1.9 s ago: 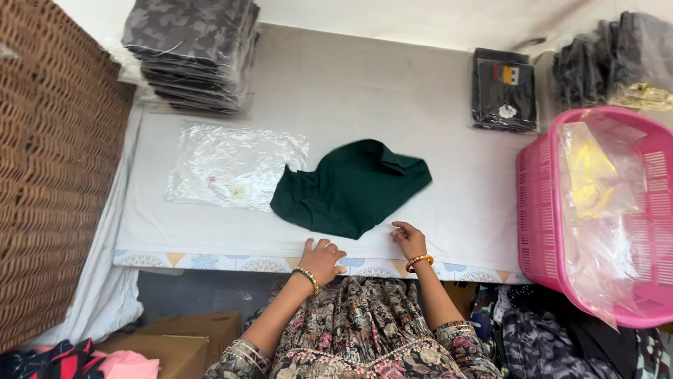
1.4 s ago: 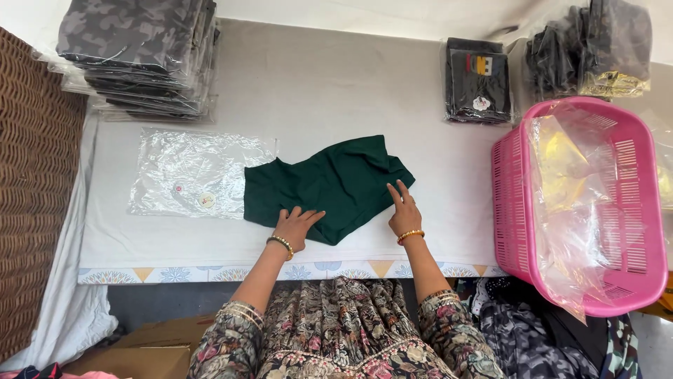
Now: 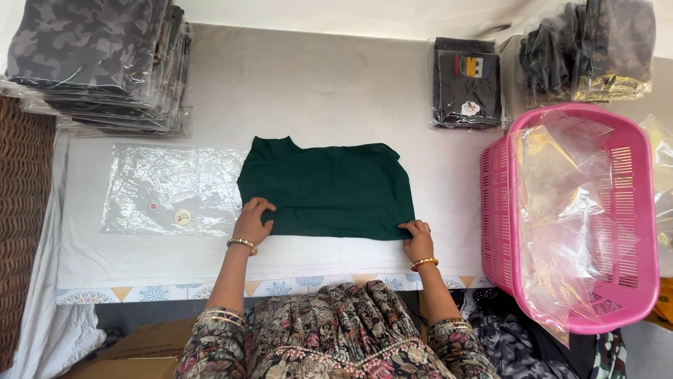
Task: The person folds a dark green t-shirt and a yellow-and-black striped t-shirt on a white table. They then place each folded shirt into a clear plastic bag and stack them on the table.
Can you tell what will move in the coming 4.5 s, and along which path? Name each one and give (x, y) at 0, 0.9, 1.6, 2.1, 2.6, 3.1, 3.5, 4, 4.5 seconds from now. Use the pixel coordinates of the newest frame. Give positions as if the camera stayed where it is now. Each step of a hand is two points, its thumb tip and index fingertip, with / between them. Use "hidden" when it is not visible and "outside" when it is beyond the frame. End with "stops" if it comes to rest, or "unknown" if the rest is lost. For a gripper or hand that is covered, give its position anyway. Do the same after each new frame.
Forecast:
left hand: (268, 225)/(272, 212) (265, 222)/(251, 206) (254, 200)/(248, 190) (261, 153)/(259, 147) (253, 190)/(255, 183) (261, 179)/(260, 163) (264, 174)/(261, 163) (322, 212)/(321, 189) (320, 213)/(319, 192)
right hand: (410, 240)/(400, 226) (405, 219)/(407, 215) (409, 181)/(410, 179) (401, 155)/(405, 152) (408, 178)/(408, 172) (391, 172)/(394, 159) (394, 167)/(398, 157) (397, 194)/(412, 186) (399, 194)/(408, 190)

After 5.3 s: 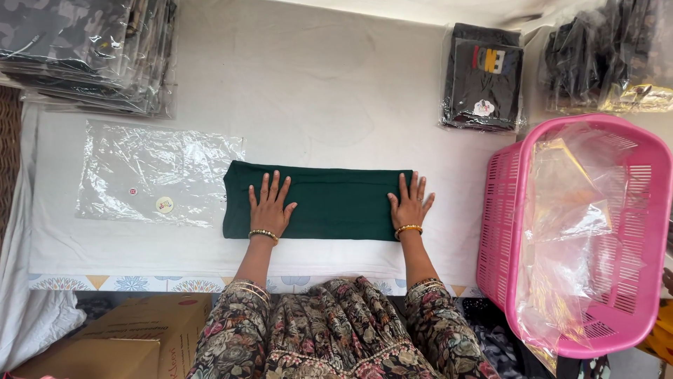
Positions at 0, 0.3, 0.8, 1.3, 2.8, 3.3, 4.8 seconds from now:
dark green t-shirt: (319, 203) (321, 204) (312, 208) (315, 210) (316, 212) (309, 215) (237, 219)
left hand: (296, 202)/(289, 177) (343, 221)/(343, 201) (357, 199)/(362, 199) (250, 188)/(229, 189) (298, 211)/(295, 186) (399, 279)/(407, 257) (215, 253)/(204, 242)
right hand: (390, 192)/(403, 173) (426, 188)/(428, 181) (402, 198)/(403, 191) (401, 190)/(402, 188) (379, 206)/(395, 183) (399, 195)/(406, 186) (206, 186)/(199, 178)

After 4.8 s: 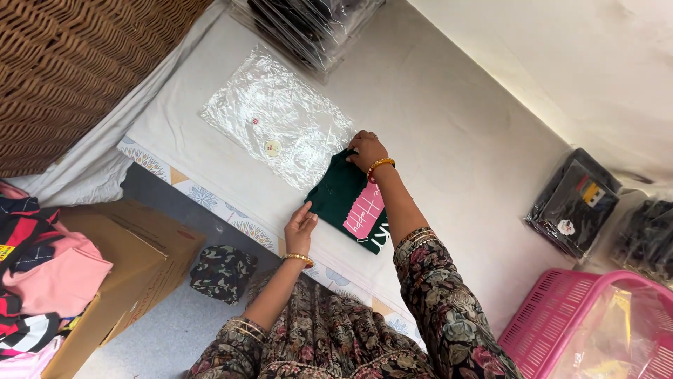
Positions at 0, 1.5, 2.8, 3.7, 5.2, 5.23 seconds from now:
dark green t-shirt: (352, 200) (437, 214) (430, 212) (434, 211) (429, 209) (429, 208)
left hand: (317, 217)/(310, 202) (398, 226)/(411, 219) (398, 215)/(392, 203) (426, 191)/(436, 173) (420, 223)/(431, 205) (418, 224)/(429, 204)
right hand: (349, 160)/(349, 150) (445, 249)/(452, 236) (453, 235)/(459, 237) (447, 206)/(469, 188) (420, 223)/(437, 204) (419, 225)/(438, 206)

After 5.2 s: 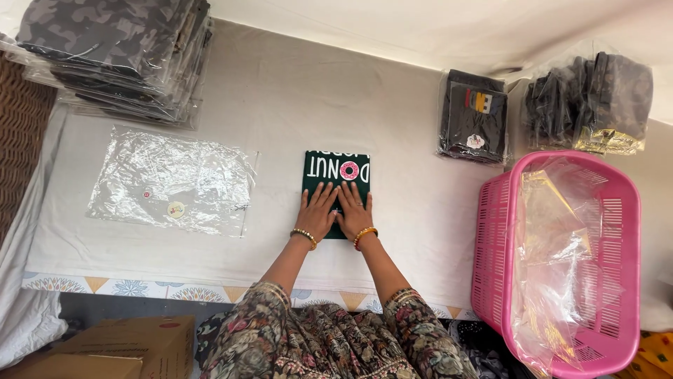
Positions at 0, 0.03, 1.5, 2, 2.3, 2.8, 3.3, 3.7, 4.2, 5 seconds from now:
left hand: (335, 211)/(336, 190) (334, 213)/(334, 190) (363, 231)/(365, 226) (353, 246)/(358, 237) (314, 223)/(307, 214) (311, 219)/(303, 207) (335, 222)/(336, 201) (313, 223)/(302, 201) (325, 222)/(316, 210) (230, 203)/(230, 194)
right hand: (336, 210)/(342, 186) (337, 212)/(344, 187) (367, 231)/(364, 230) (376, 232)/(378, 233) (365, 225)/(371, 230) (369, 224)/(370, 239) (342, 225)/(348, 201) (356, 217)/(377, 196) (361, 214)/(372, 192) (350, 217)/(352, 208)

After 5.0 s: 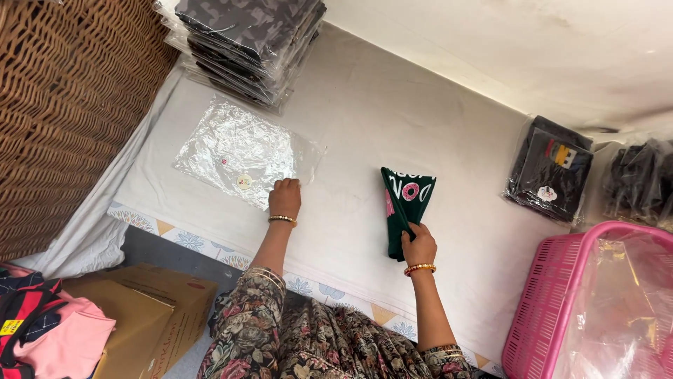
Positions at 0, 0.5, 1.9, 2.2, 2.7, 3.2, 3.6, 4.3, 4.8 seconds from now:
dark green t-shirt: (406, 208) (415, 217) (448, 228) (454, 224) (441, 225) (409, 245) (403, 239) (412, 231) (418, 215)
clear plastic bag with stickers: (247, 154) (295, 179) (380, 176) (395, 179) (402, 180) (403, 169) (391, 163) (418, 170) (424, 183)
left hand: (297, 189)/(299, 181) (342, 213)/(337, 215) (346, 211)/(342, 212) (370, 229)/(372, 242) (370, 219)/(390, 207) (403, 198)/(404, 197) (390, 200)/(397, 197) (408, 227)/(432, 221) (413, 239)/(435, 236)
right hand: (405, 232)/(408, 225) (423, 240)/(424, 229) (450, 250)/(452, 239) (453, 248)/(455, 236) (443, 254)/(446, 241) (411, 277)/(411, 261) (408, 275)/(406, 260) (414, 261)/(416, 245) (418, 241)/(423, 233)

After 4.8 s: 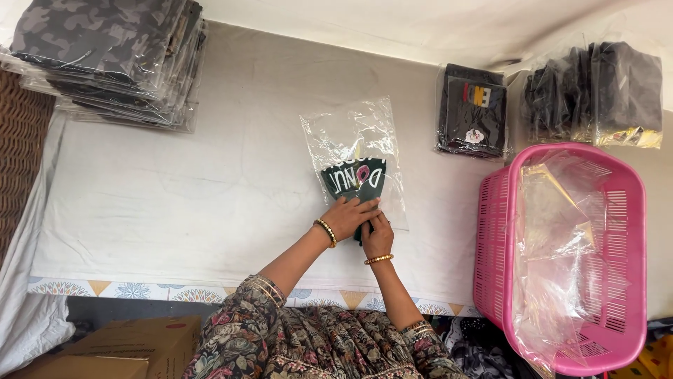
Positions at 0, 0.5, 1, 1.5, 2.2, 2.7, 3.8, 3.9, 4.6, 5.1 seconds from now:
dark green t-shirt: (357, 195) (361, 194) (360, 193) (358, 196) (358, 196) (357, 187) (348, 144) (351, 148) (360, 153) (358, 154)
left hand: (358, 221)/(378, 211) (339, 235)/(325, 216) (335, 235)/(329, 225) (334, 233)/(327, 225) (348, 232)/(337, 234) (359, 228)/(353, 223) (351, 244)/(352, 232) (350, 244)/(351, 233) (346, 250)/(352, 232) (345, 251)/(351, 233)
right hand: (365, 220)/(368, 210) (357, 232)/(356, 215) (343, 236)/(342, 209) (366, 234)/(374, 219) (382, 224)/(392, 221) (365, 228)/(367, 216) (355, 187)/(369, 171) (362, 193)/(375, 177) (354, 202)/(350, 183) (340, 197)/(339, 171)

